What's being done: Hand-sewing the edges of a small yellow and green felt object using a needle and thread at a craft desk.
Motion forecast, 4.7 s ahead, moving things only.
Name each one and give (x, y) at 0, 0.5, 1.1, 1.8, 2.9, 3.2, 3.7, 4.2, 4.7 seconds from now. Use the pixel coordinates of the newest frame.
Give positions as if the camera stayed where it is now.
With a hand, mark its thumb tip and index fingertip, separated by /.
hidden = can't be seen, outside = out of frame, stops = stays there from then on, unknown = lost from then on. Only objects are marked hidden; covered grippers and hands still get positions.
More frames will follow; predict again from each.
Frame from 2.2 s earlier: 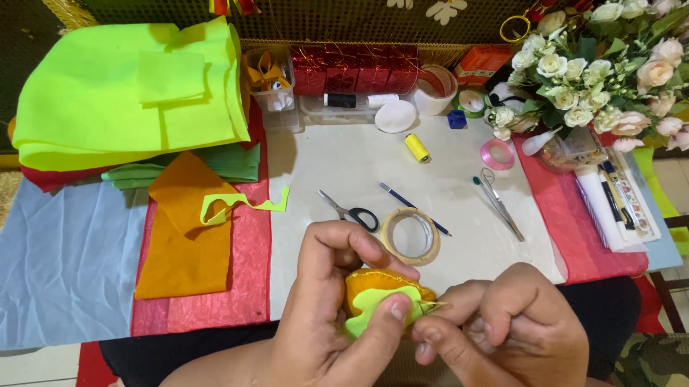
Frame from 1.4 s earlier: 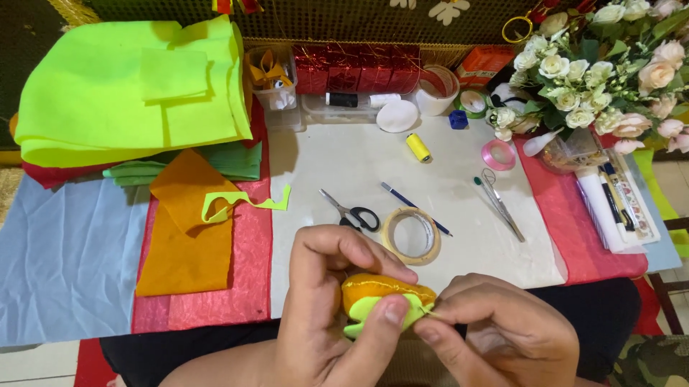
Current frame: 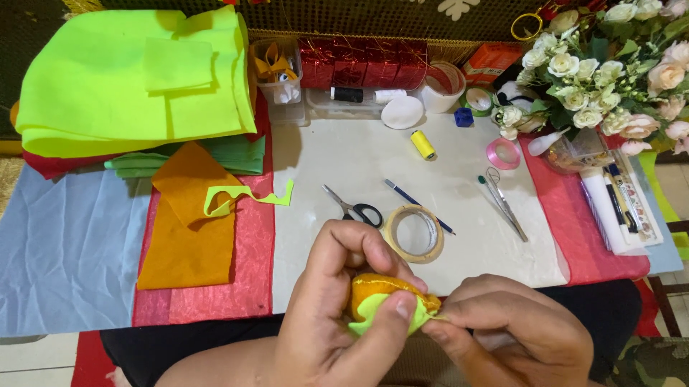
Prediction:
stuffed yellow-orange and green felt piece: (386, 303) (388, 304) (391, 307) (401, 314) (414, 320) (414, 322) (415, 323) (403, 289) (403, 303)
sewing needle with yellow thread: (434, 317) (435, 318) (436, 321) (447, 320) (481, 271) (528, 250) (543, 219) (462, 350) (436, 315)
left hand: (404, 298)/(386, 268) (397, 292)/(387, 269) (407, 298)/(391, 273) (419, 302)/(406, 272) (439, 318)/(417, 270) (442, 320)/(419, 272) (445, 322)/(418, 274) (429, 302)/(387, 242) (419, 306)/(408, 264)
right hand: (427, 325)/(437, 319) (426, 328)/(436, 317) (431, 332)/(437, 323) (436, 373)/(461, 311) (501, 256)/(489, 260) (551, 223)/(531, 228) (572, 183)/(549, 187) (588, 377)/(526, 341) (442, 350)/(444, 330)

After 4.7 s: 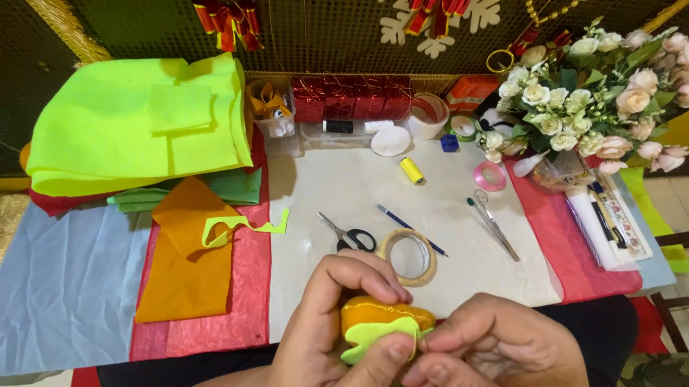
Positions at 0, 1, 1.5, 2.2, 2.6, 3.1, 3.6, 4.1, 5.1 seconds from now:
stuffed yellow-orange and green felt piece: (382, 328) (387, 331) (393, 349) (396, 363) (397, 360) (401, 366) (398, 356) (407, 348) (411, 363)
sewing needle with yellow thread: (421, 339) (416, 338) (419, 359) (437, 374) (431, 369) (436, 374) (433, 349) (430, 325) (471, 310)
left hand: (397, 330)/(387, 291) (403, 334)/(391, 306) (416, 359)/(391, 325) (419, 378)/(389, 342) (418, 374)/(392, 339) (422, 379)/(402, 348) (420, 369)/(393, 323) (431, 354)/(410, 299) (434, 374)/(419, 315)
right hand: (427, 373)/(428, 353) (421, 358)/(429, 352) (461, 380)/(439, 365) outside/(458, 378) outside/(432, 375) outside/(441, 386) (436, 370)/(482, 338) (443, 318)/(437, 320) (511, 279)/(509, 269)

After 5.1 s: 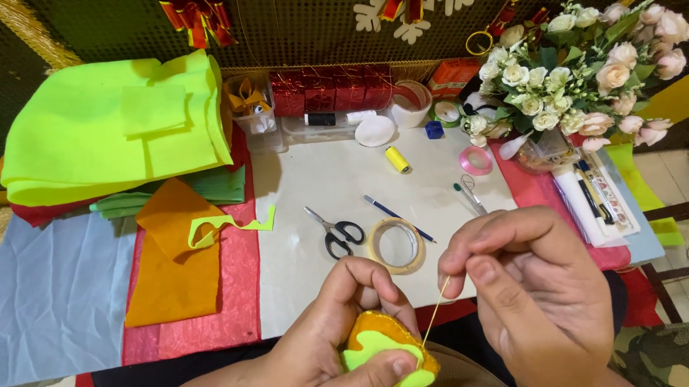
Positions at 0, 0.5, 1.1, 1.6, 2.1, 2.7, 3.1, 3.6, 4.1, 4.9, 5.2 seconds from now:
stuffed yellow-orange and green felt piece: (386, 348) (389, 350) (378, 351) (372, 355) stops
sewing needle with yellow thread: (442, 292) (460, 274) (437, 323) (431, 334) (433, 335) (431, 325) (437, 334) (433, 333) (438, 336) (425, 331) (425, 331)
left hand: (408, 358)/(394, 301) (411, 361)/(397, 305) (399, 381)/(375, 315) outside/(342, 329) outside/(339, 331) (399, 375)/(347, 329) (387, 379)/(339, 329) (393, 378)/(343, 329) (400, 377)/(343, 327) (408, 367)/(350, 327) (406, 368)/(347, 327)
right hand: (481, 259)/(478, 250) (505, 236)/(498, 228) (444, 372)/(445, 358) (460, 355)/(441, 357) (464, 353)/(441, 358) (422, 358)/(427, 347) (441, 361)/(439, 349) (416, 365)/(431, 352) (431, 366)/(435, 351) (432, 349)/(416, 334) (426, 339)/(420, 327)

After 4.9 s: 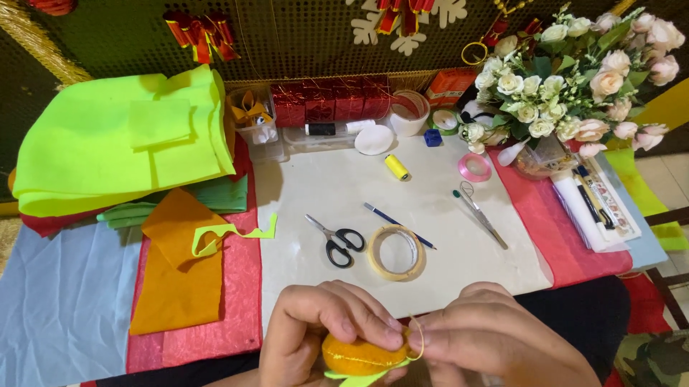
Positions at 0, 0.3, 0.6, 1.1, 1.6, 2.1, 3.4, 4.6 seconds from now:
left hand: (402, 373)/(345, 333) (400, 374)/(343, 333) (398, 375)/(344, 334) (390, 367)/(344, 317) (396, 365)/(368, 310) (398, 367)/(370, 312) (395, 364)/(372, 311) (399, 373)/(386, 317)
right hand: (427, 355)/(411, 340) (421, 345)/(415, 333) (419, 343)/(417, 335) (423, 334)/(411, 338) (437, 340)/(429, 343) (447, 352)/(439, 350) (440, 349)/(432, 346) (423, 333)/(417, 337)

